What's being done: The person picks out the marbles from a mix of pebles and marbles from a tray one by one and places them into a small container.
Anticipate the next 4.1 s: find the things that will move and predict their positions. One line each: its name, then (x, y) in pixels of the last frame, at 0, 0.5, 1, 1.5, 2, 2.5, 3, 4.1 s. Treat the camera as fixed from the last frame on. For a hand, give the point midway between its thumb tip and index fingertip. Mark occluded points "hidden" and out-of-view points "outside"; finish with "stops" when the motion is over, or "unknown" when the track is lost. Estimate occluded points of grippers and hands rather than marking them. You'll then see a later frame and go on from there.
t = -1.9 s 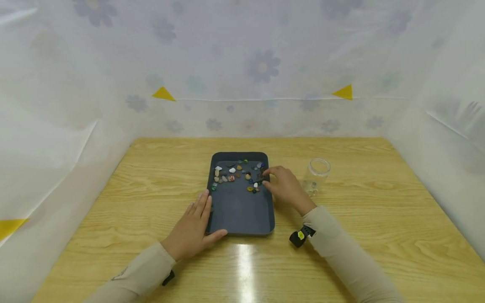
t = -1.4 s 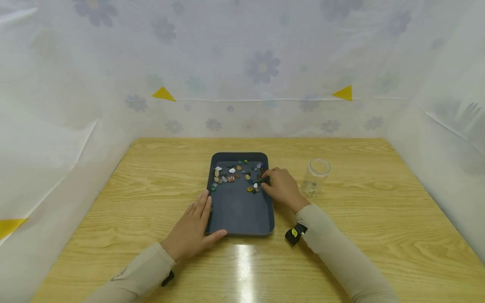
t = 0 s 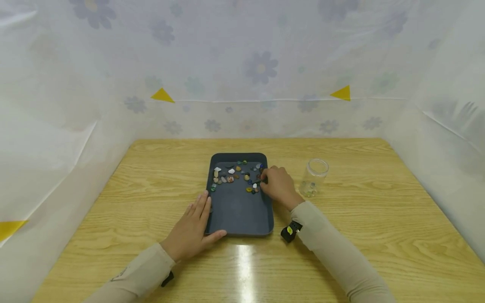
green glass marble: (262, 181) (264, 173) (295, 160) (319, 162) (320, 165) (313, 186) hidden hidden
right hand: (263, 182) (266, 173) (296, 160) (321, 162) (322, 166) (321, 166) (321, 166) (302, 147)

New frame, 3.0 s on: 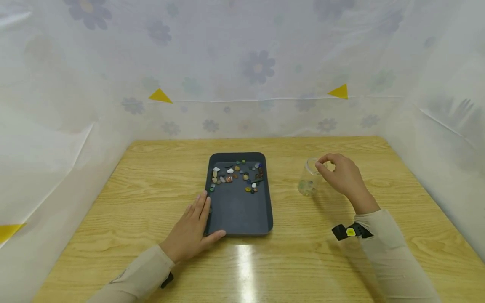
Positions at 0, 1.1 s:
right hand: (319, 164) (300, 146)

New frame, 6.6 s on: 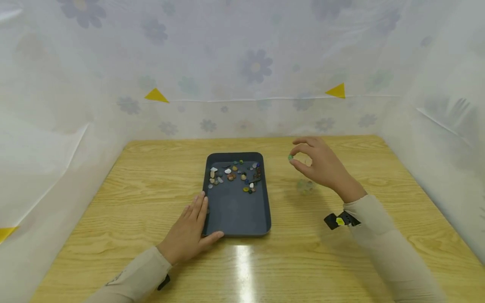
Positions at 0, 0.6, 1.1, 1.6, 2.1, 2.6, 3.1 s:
teal glass marble: (290, 158) (317, 162) (315, 164) (309, 185) hidden hidden hidden
right hand: (293, 161) (320, 165) (318, 165) (316, 164) (317, 164) (302, 155) (266, 166)

